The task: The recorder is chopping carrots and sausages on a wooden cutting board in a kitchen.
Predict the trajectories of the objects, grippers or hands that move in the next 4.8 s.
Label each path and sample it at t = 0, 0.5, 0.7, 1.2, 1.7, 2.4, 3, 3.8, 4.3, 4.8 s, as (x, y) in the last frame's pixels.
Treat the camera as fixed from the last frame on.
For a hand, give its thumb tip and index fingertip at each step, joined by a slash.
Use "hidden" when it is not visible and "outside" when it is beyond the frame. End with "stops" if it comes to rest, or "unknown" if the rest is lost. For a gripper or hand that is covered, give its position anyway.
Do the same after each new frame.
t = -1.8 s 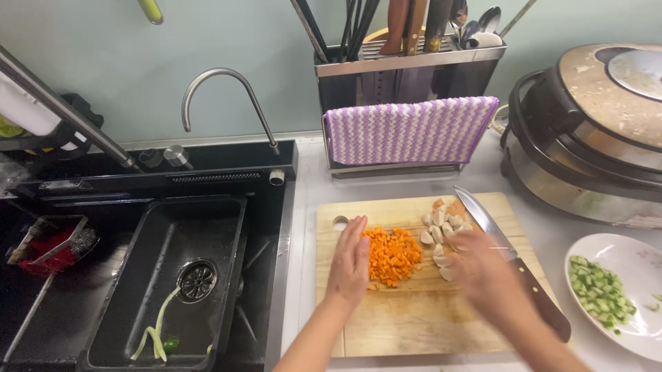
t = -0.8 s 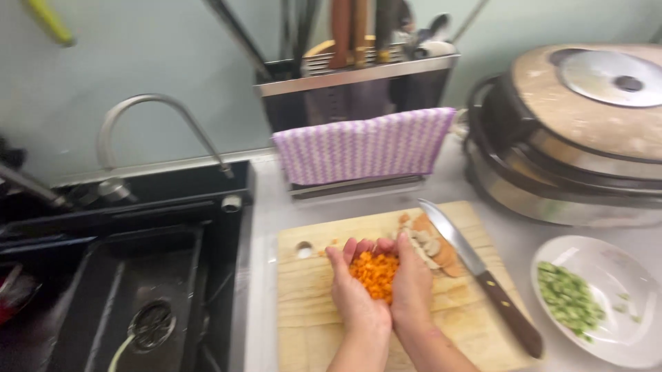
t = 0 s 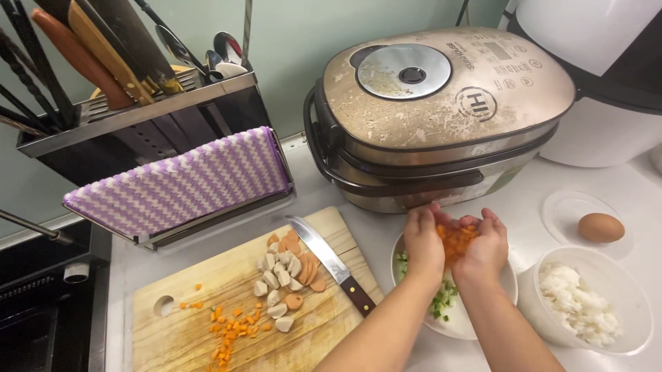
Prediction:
pile of diced carrots: (455, 240) (449, 256) stops
small handful of diced carrots: (232, 329) (232, 329) (232, 329) (239, 339) (212, 340) (219, 344) hidden hidden hidden hidden
few diced carrot bits: hidden hidden hidden hidden hidden hidden (252, 357) (252, 357) (232, 359) (207, 369)
left hand: (426, 210)/(437, 210) (442, 231)/(457, 209) (424, 231)/(435, 226) (257, 365)/(211, 314) (203, 363)/(195, 316) (210, 355)/(204, 321) (413, 248)/(420, 235) (268, 287)/(274, 276) outside/(210, 337) (202, 370)/(189, 325)
right hand: (487, 219)/(484, 210) (470, 236)/(465, 224) (461, 226)/(459, 218) (262, 343)/(251, 315) (225, 359)/(220, 316) (220, 357)/(219, 342) (422, 224)/(427, 224) (396, 235)/(389, 240) (255, 369)/(241, 339) outside/(204, 362)

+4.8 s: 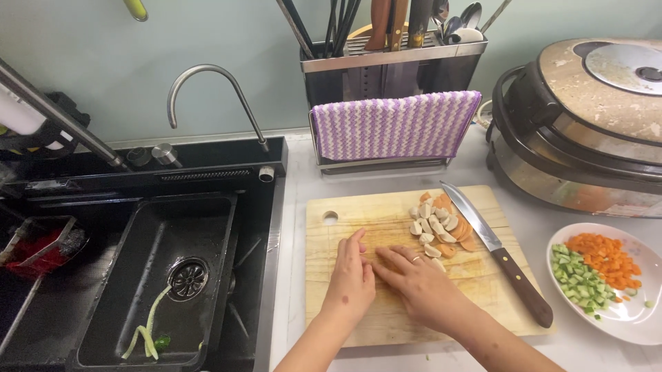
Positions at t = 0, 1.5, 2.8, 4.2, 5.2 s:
kitchen knife with wooden handle: (494, 247) (494, 247) (495, 244) (411, 274) (407, 279)
few diced carrot bits: (372, 268) (394, 263) hidden hidden hidden
pale sausage piece: (438, 265) hidden (436, 249) (367, 235) (366, 235)
left hand: (368, 268)/(364, 231) (390, 250)/(396, 248) (442, 268)/(444, 260) (365, 235)/(364, 233) (365, 237)/(361, 244)
right hand: (394, 286)/(376, 260) (415, 278)/(403, 267) (503, 267)/(510, 246) (420, 295)/(424, 279) (414, 298)/(423, 290)

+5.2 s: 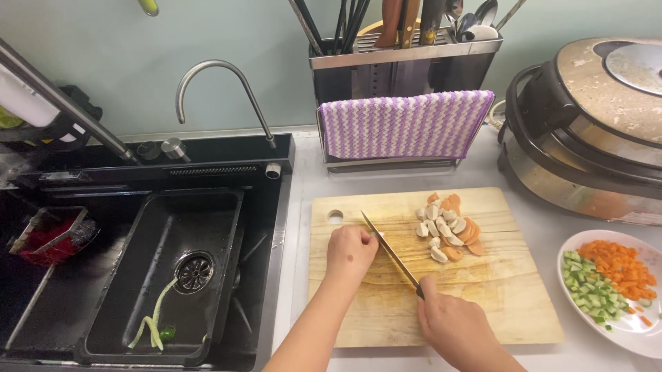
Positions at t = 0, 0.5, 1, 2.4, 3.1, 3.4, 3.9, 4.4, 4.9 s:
kitchen knife with wooden handle: (414, 283) (426, 281) (425, 283) (441, 288) (432, 290) (434, 286) (418, 292) (425, 292) (428, 291)
pale sausage piece: (373, 237) (375, 238) (373, 239) (385, 235) (376, 219) (379, 246) stops
left hand: (372, 239)/(368, 246) (373, 239)/(369, 241) (372, 241)/(369, 240) (389, 235)/(385, 238) (382, 214)/(375, 209) (380, 245)/(374, 242) (379, 246)/(372, 248) (371, 246)/(368, 247) (376, 246)/(367, 255)
right hand: (420, 303)/(431, 295) (436, 303)/(439, 286) (432, 304)/(438, 286) (448, 307)/(453, 293) (439, 307)/(445, 293) (440, 304)/(447, 292) (424, 308)/(435, 303) (433, 311)/(439, 296) (434, 308)/(442, 298)

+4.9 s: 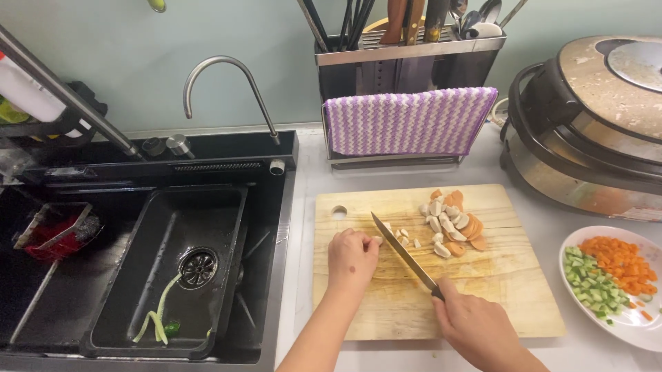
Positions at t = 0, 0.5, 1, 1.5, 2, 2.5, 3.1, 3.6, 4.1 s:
kitchen knife with wooden handle: (430, 284) (419, 283) (431, 282) (420, 281) (449, 284) (450, 284) (429, 285) (435, 290) (417, 284)
pale sausage piece: (442, 250) (442, 250) (442, 250) (442, 250) (442, 250) (427, 220) (378, 238) (378, 241) (374, 242)
left hand: (378, 240)/(369, 249) (376, 241)/(369, 249) (378, 241)/(375, 242) (377, 242)/(372, 243) (420, 231)/(415, 226) (427, 225)/(424, 217) (377, 241)/(372, 240) (377, 241)/(374, 238) (373, 242)/(365, 246)
right hand: (436, 301)/(443, 291) (425, 301)/(435, 293) (438, 299)/(444, 285) (428, 300)/(440, 293) (456, 302)/(466, 297) (458, 305)/(461, 294) (436, 303)/(443, 293) (440, 309)/(447, 297) (424, 302)/(435, 296)

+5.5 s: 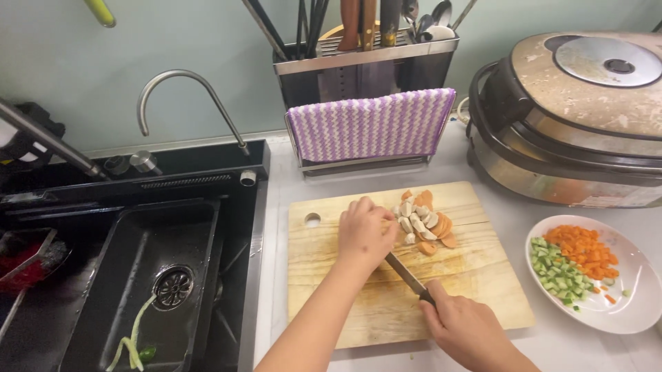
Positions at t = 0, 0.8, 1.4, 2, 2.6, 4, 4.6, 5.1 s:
kitchen knife with wooden handle: (418, 287) (415, 288) (418, 283) (403, 286) (404, 286) (414, 287) (407, 290) (403, 286)
pale sausage piece: (410, 239) (404, 232) (375, 236) (346, 240) (347, 242) hidden hidden hidden
pale sausage piece: hidden hidden (410, 237) (410, 237) (410, 237) (414, 231) (333, 243) (354, 247)
left hand: (394, 224)/(391, 221) (404, 242)/(406, 230) (342, 232)/(343, 222) (352, 247)/(342, 232) (349, 248)/(342, 235) (410, 239)/(411, 235) (341, 241)/(337, 239) (354, 250)/(350, 248)
right hand: (425, 305)/(431, 291) (424, 305)/(429, 296) (424, 303)/(430, 293) (409, 303)/(417, 293) (409, 302)/(416, 292) (423, 305)/(431, 297) (414, 307)/(421, 296) (410, 302)/(418, 293)

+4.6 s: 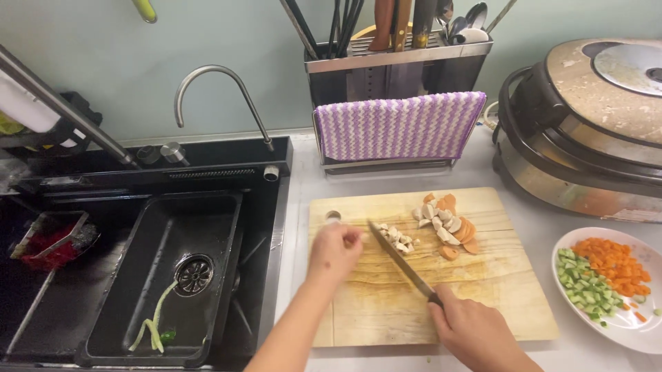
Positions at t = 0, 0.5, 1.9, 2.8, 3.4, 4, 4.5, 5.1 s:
kitchen knife with wooden handle: (426, 290) (423, 287) (435, 291) (429, 289) (441, 287) (431, 284) (419, 286) (421, 287)
pale sausage piece: (355, 239) (375, 244) (377, 240) (370, 239) hidden hidden hidden hidden
pale sausage piece: hidden hidden hidden hidden (435, 207) (374, 244) stops
left hand: (362, 238)/(358, 236) (375, 248)/(371, 246) (377, 242)/(371, 243) (370, 240)/(365, 242) (431, 211)/(435, 206) (373, 244)/(368, 242) (374, 243)/(369, 245) (371, 244)/(368, 251)
right hand: (433, 309)/(440, 298) (429, 303)/(437, 295) (440, 307)/(448, 297) (436, 305)/(444, 294) (449, 306)/(456, 296) (436, 301)/(442, 291) (426, 303)/(437, 297) (427, 307)/(436, 298)

